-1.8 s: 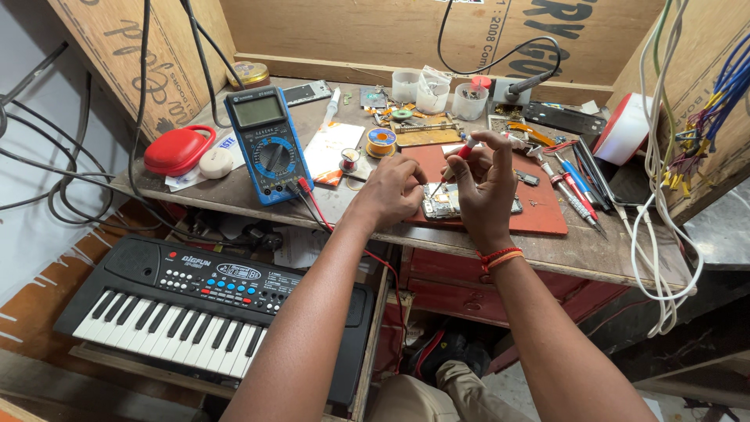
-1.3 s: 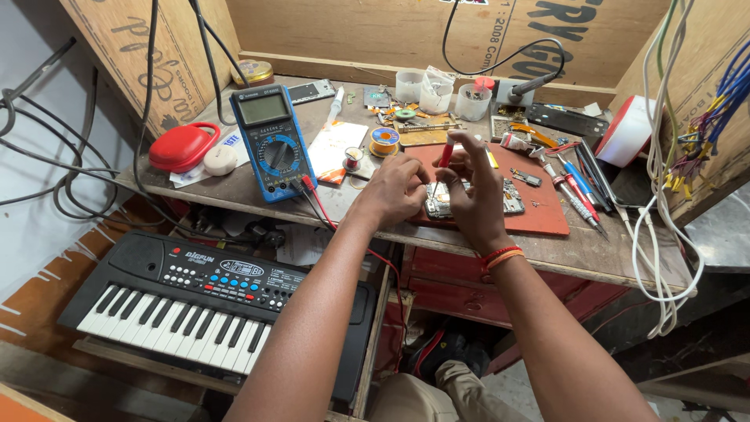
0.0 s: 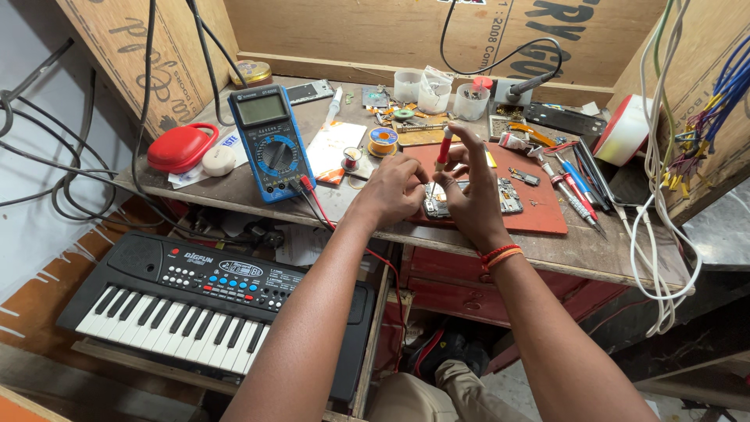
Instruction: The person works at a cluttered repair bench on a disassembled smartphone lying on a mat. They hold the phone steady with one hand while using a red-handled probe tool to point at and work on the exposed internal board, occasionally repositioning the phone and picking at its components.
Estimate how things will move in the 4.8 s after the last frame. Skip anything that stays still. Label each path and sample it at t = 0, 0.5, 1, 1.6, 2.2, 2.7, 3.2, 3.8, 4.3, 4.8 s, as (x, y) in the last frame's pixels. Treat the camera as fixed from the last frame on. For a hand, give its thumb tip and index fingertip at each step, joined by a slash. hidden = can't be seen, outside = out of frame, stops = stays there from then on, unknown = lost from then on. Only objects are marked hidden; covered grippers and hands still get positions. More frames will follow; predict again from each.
red-handled precision screwdriver: (442, 158) (445, 160) (446, 159) (448, 160) (447, 159) (448, 159) (450, 160) (477, 152) (452, 180) (441, 190)
right hand: (434, 174)/(452, 124) (436, 176)/(458, 125) (433, 174)/(458, 128) (438, 171)/(462, 126) (440, 170)/(462, 124) (443, 171)/(464, 125) (442, 170)/(465, 127) (473, 160)/(502, 117) (440, 188)/(440, 182) (445, 200)/(443, 190)

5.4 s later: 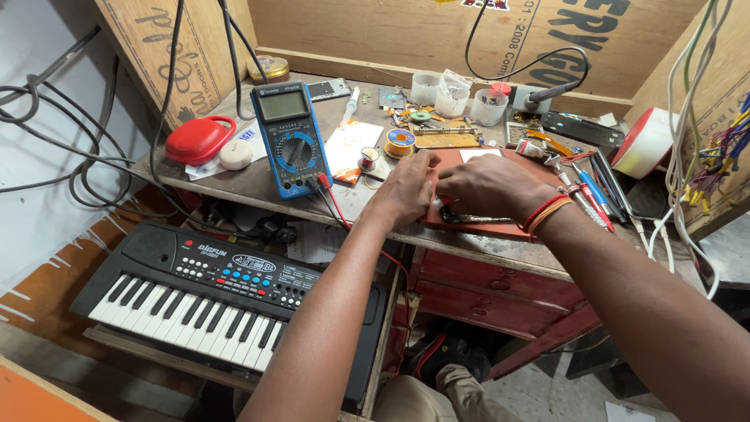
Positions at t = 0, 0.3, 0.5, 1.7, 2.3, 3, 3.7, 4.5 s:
red-handled precision screwdriver: (450, 202) (449, 204) (449, 203) (460, 196) (458, 195) (458, 189) (561, 195) (539, 130)
right hand: (452, 203)/(455, 196) (448, 204)/(451, 194) (451, 208)/(450, 191) (458, 207)/(449, 198) (456, 206)/(449, 198) (462, 199)/(464, 190) (553, 206)/(558, 201) (539, 138)/(549, 102)

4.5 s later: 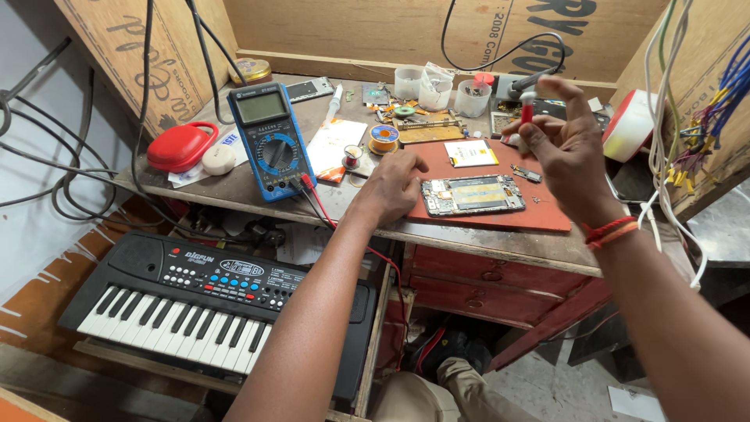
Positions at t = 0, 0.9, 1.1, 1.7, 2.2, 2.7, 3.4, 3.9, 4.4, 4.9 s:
red-handled precision screwdriver: (526, 120) (450, 148) (450, 148) (449, 148) (437, 143) (442, 144) stops
right hand: (526, 128)/(535, 91) (446, 144)/(467, 118) (445, 143)/(465, 117) (442, 145)/(463, 119) (435, 143)/(439, 112) (439, 154)/(449, 107) (431, 158)/(446, 106) (431, 158)/(450, 107) (435, 155)/(449, 110) (438, 156)/(451, 108)

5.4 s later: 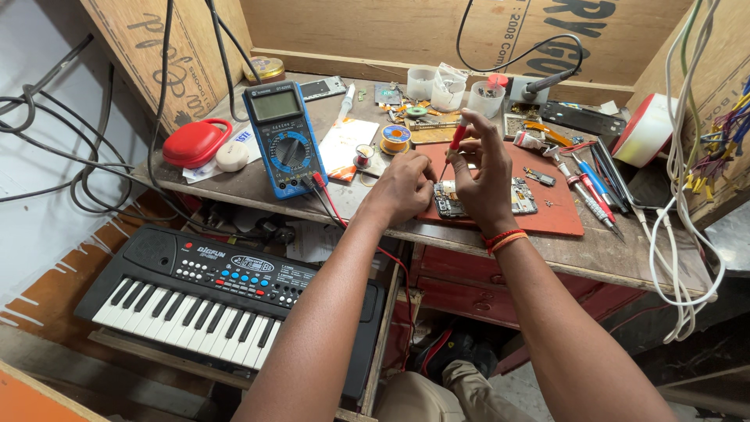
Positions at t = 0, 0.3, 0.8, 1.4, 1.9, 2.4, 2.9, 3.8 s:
red-handled precision screwdriver: (454, 148) (455, 148) (455, 148) (455, 148) (455, 148) (479, 137) (479, 138) (445, 165)
left hand: (429, 184)/(428, 177) (429, 184)/(428, 180) (429, 183)/(428, 177) (428, 184)/(429, 178) (429, 185)/(429, 178) (428, 181)/(431, 178) (426, 177)/(433, 178) (419, 180)/(423, 157)
right hand: (450, 155)/(463, 112) (452, 154)/(469, 111) (452, 153)/(468, 111) (452, 153)/(470, 110) (450, 155)/(472, 112) (471, 142)/(506, 104) (471, 142)/(505, 103) (444, 178)/(452, 174)

